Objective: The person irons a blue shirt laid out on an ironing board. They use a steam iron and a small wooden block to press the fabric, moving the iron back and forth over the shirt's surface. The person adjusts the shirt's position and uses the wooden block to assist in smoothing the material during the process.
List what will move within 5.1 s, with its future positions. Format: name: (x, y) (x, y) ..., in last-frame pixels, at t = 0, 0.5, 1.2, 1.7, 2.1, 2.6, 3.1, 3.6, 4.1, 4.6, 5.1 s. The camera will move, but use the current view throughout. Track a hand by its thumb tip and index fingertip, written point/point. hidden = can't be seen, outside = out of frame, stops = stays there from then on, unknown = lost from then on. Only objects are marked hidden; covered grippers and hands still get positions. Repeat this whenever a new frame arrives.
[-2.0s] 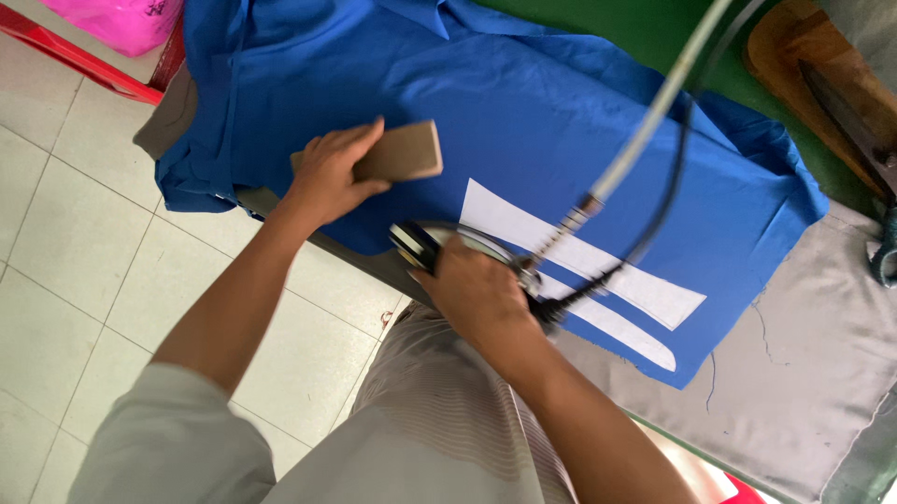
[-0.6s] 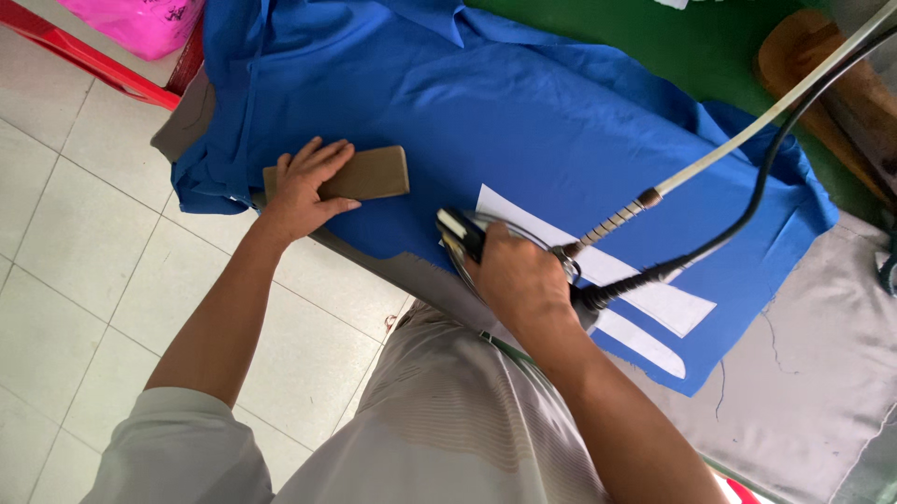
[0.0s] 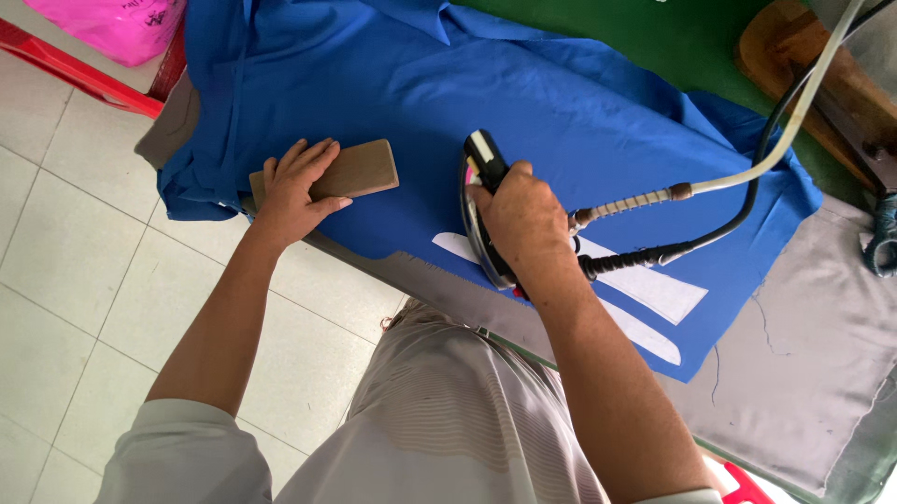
black and silver steam iron: (502, 221) (508, 251) (626, 293) (698, 314) (700, 331) (680, 379) (764, 432) (679, 329) (673, 299) (624, 292) (502, 227)
rectangular wooden block: (325, 174) (337, 177) (506, 226) (583, 268) (584, 277) (600, 273) (681, 290) (525, 230) (495, 223) (440, 192) (384, 157)
left hand: (349, 201)/(339, 144) (356, 204)/(352, 149) (504, 259)/(542, 219) (577, 297)/(621, 265) (575, 307)/(620, 274) (591, 304)/(639, 270) (667, 319)/(717, 286) (524, 264)/(561, 219) (498, 253)/(531, 208) (450, 225)/(461, 169) (404, 179)/(382, 127)
right hand: (473, 191)/(512, 190) (471, 222)/(510, 224) (640, 267)/(674, 283) (739, 290)/(770, 304) (733, 320)/(759, 324) (702, 384)/(726, 396) (806, 417)/(818, 449) (667, 339)/(684, 320) (704, 289)/(729, 284) (609, 309)/(622, 290) (481, 210)/(497, 206)

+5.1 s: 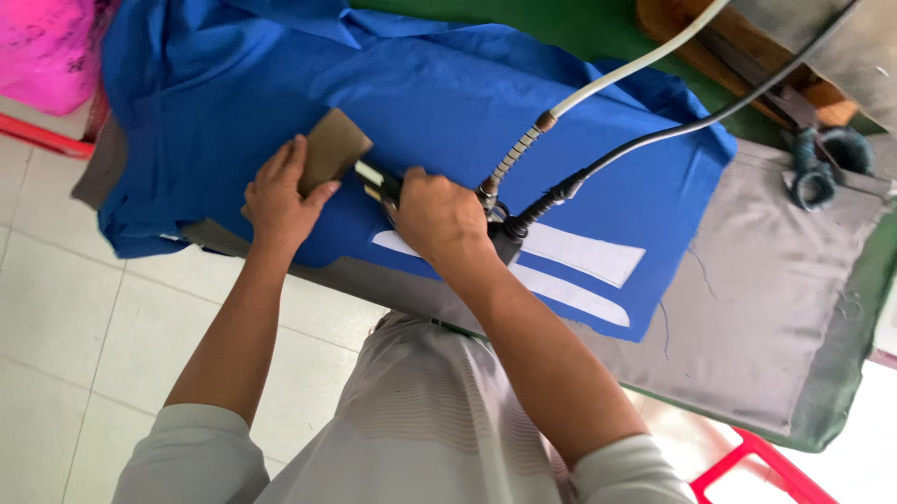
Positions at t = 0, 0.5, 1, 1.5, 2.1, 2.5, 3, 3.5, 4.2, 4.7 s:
black and silver steam iron: (437, 217) (565, 269) (711, 333) (822, 274) (826, 291) (836, 277) (843, 263) stops
rectangular wooden block: (311, 165) (427, 219) (600, 273) (581, 261) (650, 292) (570, 241) (643, 285) (444, 200) (603, 229) (518, 233)
left hand: (335, 184)/(304, 136) (437, 248)/(457, 207) (600, 299)/(630, 265) (586, 286)/(608, 249) (645, 318)/(679, 286) (577, 268)/(598, 227) (556, 237)/(568, 214) (319, 207)/(285, 170) (400, 207)/(382, 160) (346, 188)/(313, 148)
right hand: (401, 202)/(420, 197) (556, 255)/(583, 254) (718, 319)/(737, 321) (834, 306)/(865, 315) (789, 323)/(889, 313) (771, 306)/(877, 322) (594, 297)/(608, 252) (410, 220)/(393, 177) (571, 223)/(618, 186) (486, 251)/(480, 200)

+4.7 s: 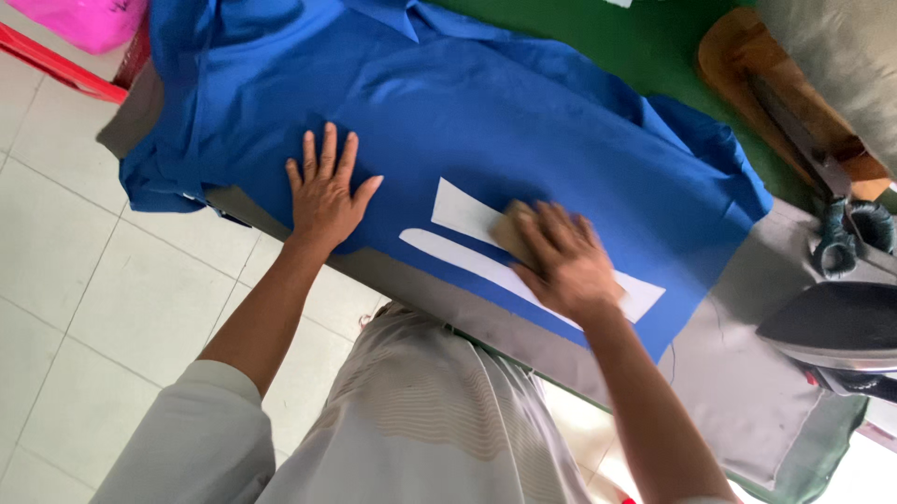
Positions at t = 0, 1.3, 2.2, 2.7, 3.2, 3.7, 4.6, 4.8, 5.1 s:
black and silver steam iron: (838, 339) (838, 339) (838, 339) (838, 339) (838, 339) (839, 324) (478, 202) (442, 154) (455, 159)
rectangular wooden block: (554, 259) (718, 358) stops
blue shirt fabric: (442, 140) (441, 138) (329, 210) (380, 176) (392, 171) (362, 169) stops
left hand: (383, 182)/(357, 138) (360, 185)/(358, 185) (208, 25)/(213, 17) (450, 62)/(449, 28) (407, 189)/(381, 137) (523, 314)/(534, 262) (381, 151)/(353, 100) (384, 145)/(377, 134) (376, 136)/(370, 138)
right hand: (515, 270)/(521, 219) (609, 340)/(658, 313) (592, 350)/(603, 353) (638, 313)/(654, 315) (600, 429)/(634, 398) (856, 346)/(868, 345) (462, 197)/(505, 203) (424, 135)/(467, 142) (435, 132)/(481, 146)

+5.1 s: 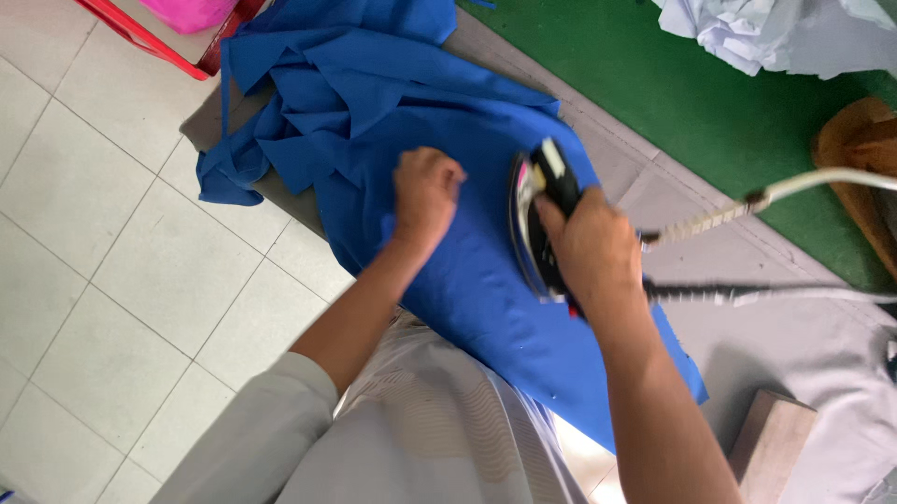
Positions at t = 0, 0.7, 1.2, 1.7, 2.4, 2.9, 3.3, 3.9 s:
black and silver steam iron: (554, 231) (535, 259) (600, 394) (574, 226) (566, 169) (630, 322) (678, 380) (591, 194)
left hand: (458, 177)/(454, 180) (444, 217)/(447, 190) (443, 191)/(408, 154) (521, 134)/(533, 109) (511, 182)/(507, 142) (526, 198)/(519, 152) (523, 197)/(516, 151) (507, 197)/(497, 149)
right hand: (538, 200)/(579, 217) (498, 242)/(531, 234) (576, 388)/(606, 384) (564, 173)/(599, 205) (554, 107)/(587, 133) (612, 276)/(644, 299) (646, 352)/(677, 368) (565, 154)/(602, 165)

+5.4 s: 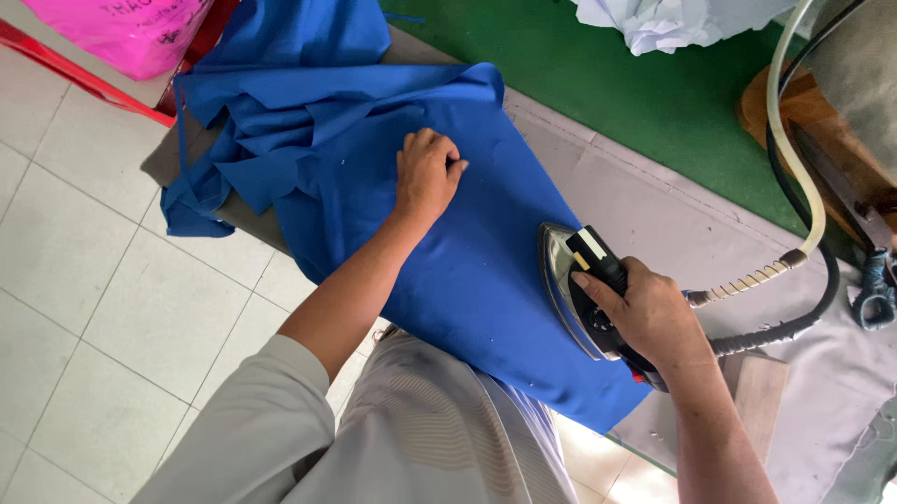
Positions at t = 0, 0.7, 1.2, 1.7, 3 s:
black and silver steam iron: (591, 298) (542, 246) (500, 178) (512, 270) (630, 351)
left hand: (467, 169)/(455, 163) (452, 165)/(448, 147) (423, 192)/(411, 151) (444, 216)/(434, 173) (502, 193)/(495, 146)
right hand: (581, 275)/(614, 291) (524, 212)/(561, 228) (463, 140)/(510, 154) (486, 269)/(523, 261) (627, 345)/(656, 348)

